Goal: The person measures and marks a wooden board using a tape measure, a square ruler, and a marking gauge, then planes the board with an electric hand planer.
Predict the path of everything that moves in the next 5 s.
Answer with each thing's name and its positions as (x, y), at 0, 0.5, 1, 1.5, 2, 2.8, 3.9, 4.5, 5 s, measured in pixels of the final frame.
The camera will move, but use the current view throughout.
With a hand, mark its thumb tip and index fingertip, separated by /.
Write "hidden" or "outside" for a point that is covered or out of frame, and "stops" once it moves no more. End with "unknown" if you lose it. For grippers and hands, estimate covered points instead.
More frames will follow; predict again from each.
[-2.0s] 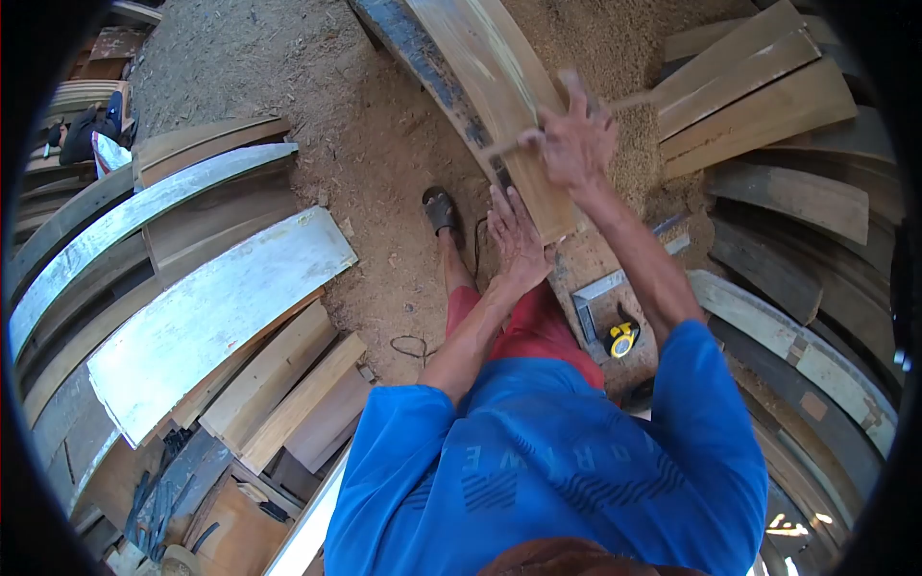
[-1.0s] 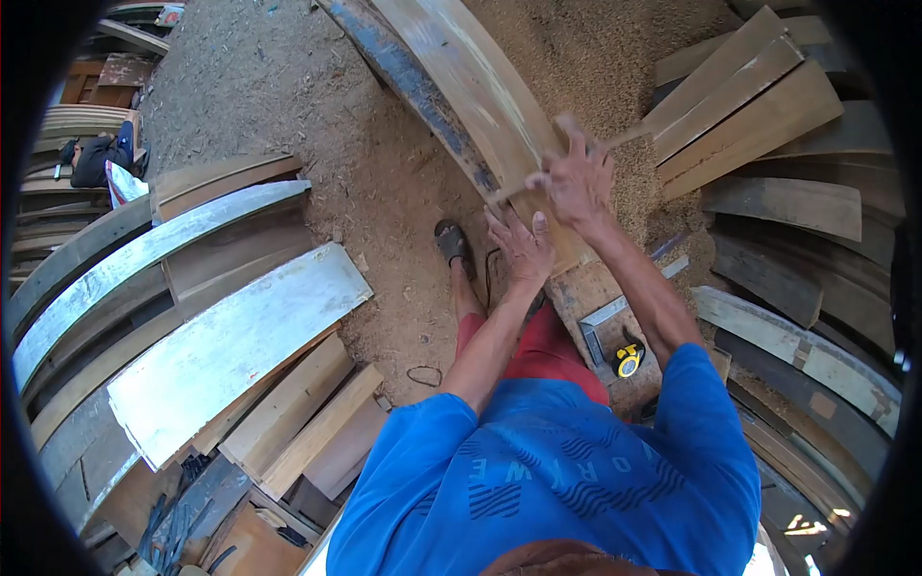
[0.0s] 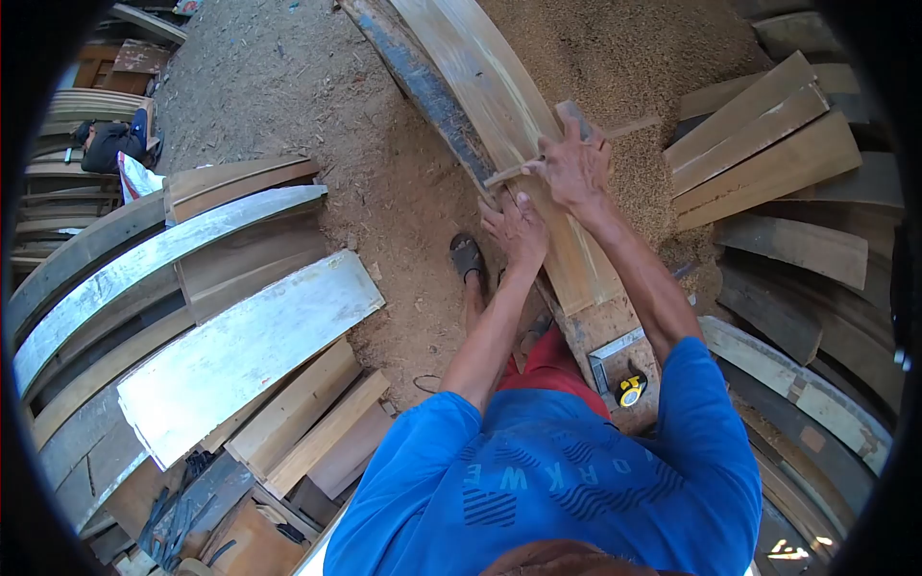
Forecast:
light wooden board: (516, 130) (508, 113) (501, 102) (498, 98) (490, 80) (476, 60) (456, 37) (461, 45) (475, 53)
wooden marking gauge: (582, 141) (550, 90) (518, 42) (525, 46) (503, 22) outside outside outside outside
left hand: (522, 199)/(494, 178) (512, 182)/(486, 162) (491, 143)/(466, 125) (470, 109)/(448, 98) (472, 110)/(447, 93) (440, 59)/(414, 46) stops
right hand: (529, 166)/(546, 147) (502, 114)/(514, 92) (468, 64)/(486, 47) (474, 65)/(494, 43) (461, 41)/(476, 25) outside outside outside outside

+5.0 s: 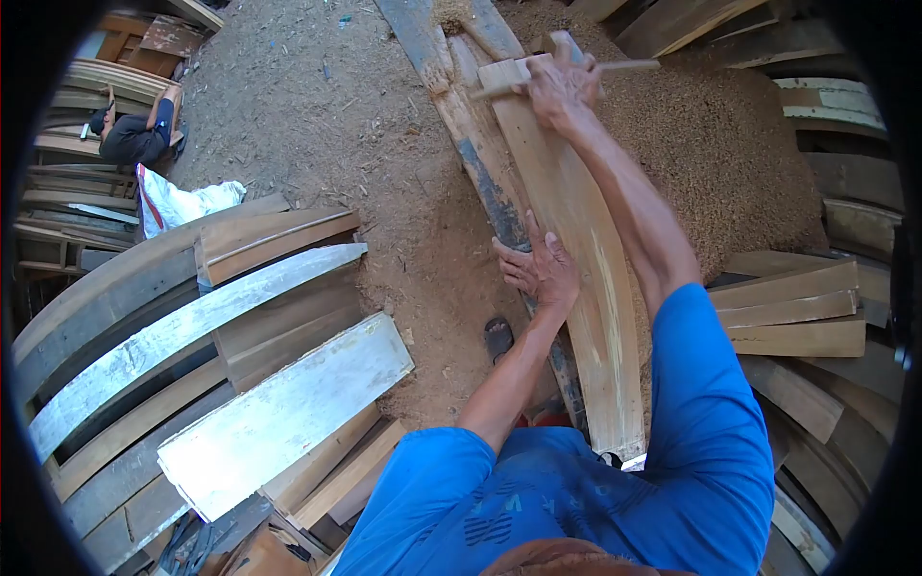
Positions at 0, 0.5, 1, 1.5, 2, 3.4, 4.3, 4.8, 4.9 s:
light wooden board: (586, 245) (584, 255) (592, 272) (608, 334) (590, 343) (596, 386) (596, 390) (597, 389) (590, 370)
wooden marking gauge: (571, 72) (607, 141) (647, 200) (731, 402) (633, 428) (626, 514) (619, 512) (636, 518) hidden
left hand: (548, 236)/(524, 213) (551, 236)/(523, 214) (548, 233)/(524, 214) (586, 374)/(540, 339) (571, 430)/(553, 406) (568, 436)/(566, 410) (570, 440)/(571, 414) (571, 440)/(573, 416) (567, 429)/(566, 406)
right hand: (521, 81)/(533, 69) (550, 159)/(563, 145) (632, 205)/(645, 199) (746, 397)/(733, 387) (646, 421)/(631, 416) (644, 508)/(642, 511) (648, 509)/(646, 509) (649, 509)/(666, 512) (629, 505)/(651, 497)

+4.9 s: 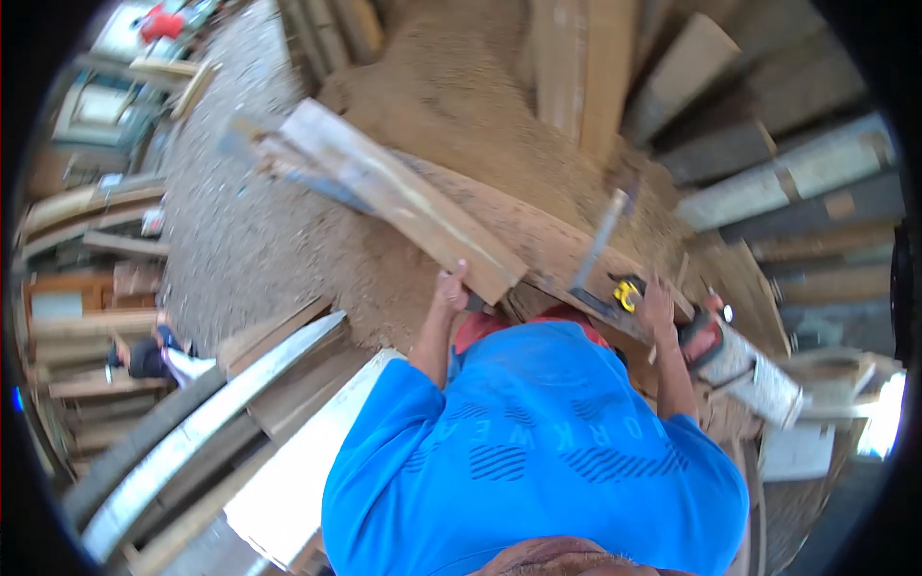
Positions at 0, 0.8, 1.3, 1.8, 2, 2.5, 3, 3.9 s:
light wooden board: (406, 199) (361, 170) (385, 165) (364, 179) (365, 182) (408, 178) (402, 210) (400, 206)
yellow tape measure: (628, 295) (596, 219) hidden hidden hidden hidden (549, 229) (558, 237)
left hand: (465, 261)/(463, 253) (369, 308)/(352, 300) (315, 233)/(294, 208) (345, 195)/(310, 180) (412, 204)/(367, 192) (480, 230)/(460, 224) (449, 258)/(430, 254) (452, 286)/(451, 286)
right hand: (634, 292)/(651, 268) (600, 211)/(589, 201) (529, 117)/(531, 77) (543, 186)/(547, 165) (547, 183)/(547, 163) (541, 207)/(547, 206) (530, 217)/(523, 206) (556, 251)/(544, 234)

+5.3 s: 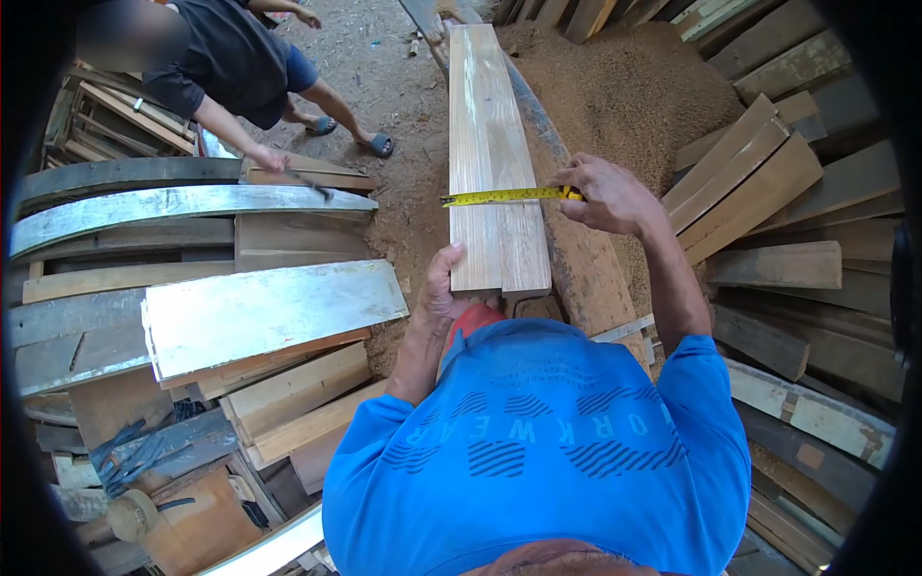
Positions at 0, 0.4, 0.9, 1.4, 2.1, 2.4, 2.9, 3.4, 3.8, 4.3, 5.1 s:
light wooden board: (490, 156) (493, 157) (494, 156) (493, 158) (487, 154) (488, 154) (492, 179) (495, 171) (498, 173) (527, 136) (515, 105)
yellow tape measure: (572, 193) (587, 193) (588, 195) (562, 145) (552, 116) (552, 115) (572, 236) (593, 249) (597, 248) (655, 256) (645, 321)
left hand: (455, 240)/(486, 231) (456, 244)/(485, 233) (458, 247)/(488, 236) (467, 257)/(492, 252) (460, 271)/(483, 268) (460, 270)/(483, 265) (433, 260)/(480, 252) (443, 250)/(499, 244) (449, 250)/(491, 244) (475, 193)/(529, 181) (430, 129)/(506, 125)
right hand: (571, 207)/(561, 181) (583, 208)/(570, 184) (586, 211)/(573, 185) (558, 156)/(551, 137) (549, 126)/(540, 111) (548, 125)/(540, 109) (569, 246)/(559, 229) (587, 263)/(577, 241) (594, 260)/(584, 234) (646, 254)/(657, 232) (621, 367)/(650, 350)

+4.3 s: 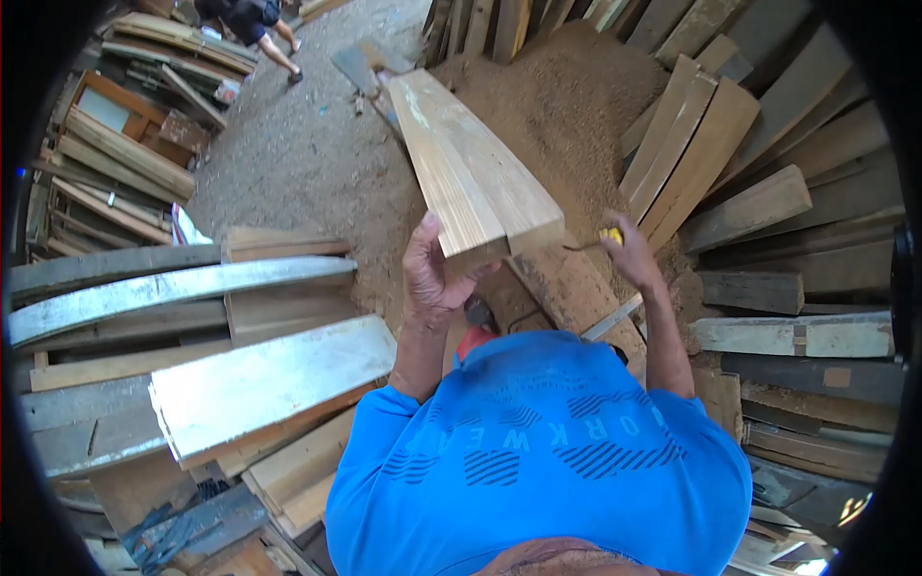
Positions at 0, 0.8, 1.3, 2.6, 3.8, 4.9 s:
light wooden board: (461, 161) (456, 135) (453, 174) (451, 195) (446, 195) (425, 182)
yellow tape measure: (612, 238) (626, 305) (630, 333) (638, 263) (553, 229) (586, 183)
left hand: (420, 219)/(466, 199) (366, 173)/(428, 155) (401, 223)/(440, 209) (418, 266)/(458, 244) (412, 267)/(452, 249) (392, 259)/(424, 235)
right hand: (603, 238)/(609, 214) (619, 356)/(643, 332) (624, 321)/(625, 314) (635, 277)/(621, 263) (549, 246)/(532, 222) (577, 191)/(573, 173)

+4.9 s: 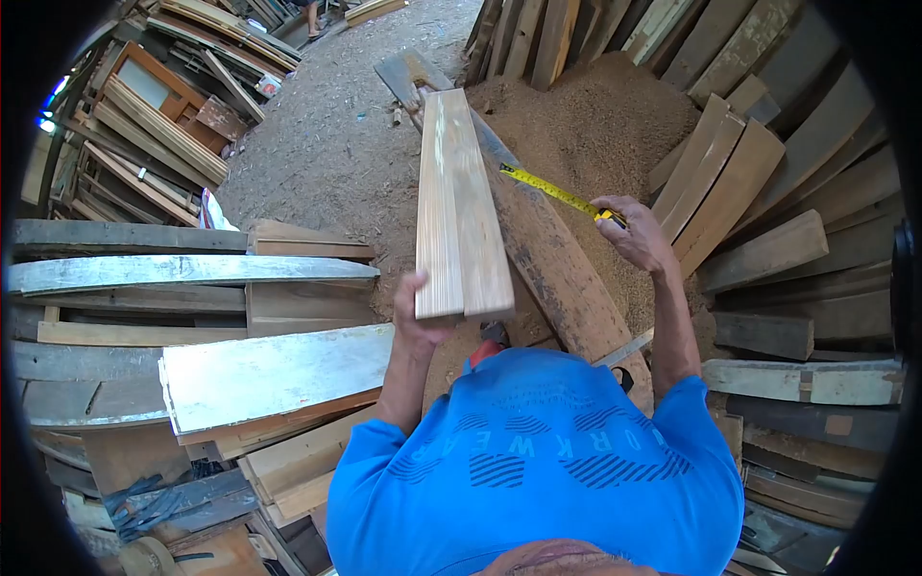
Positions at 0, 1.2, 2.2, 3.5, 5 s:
light wooden board: (458, 202) (438, 251) (442, 225) (504, 222) (488, 183)
yellow tape measure: (609, 217) (496, 193) (618, 360) (623, 397) (623, 397)
left hand: (419, 271)/(452, 252) (392, 364)/(418, 355) (401, 317)/(428, 296) (529, 301)/(545, 304) (503, 192)/(494, 200)
right hand: (600, 225)/(598, 206) (478, 192)/(478, 182) (617, 359)/(629, 340) (567, 310)/(559, 297) (681, 469)/(686, 479)

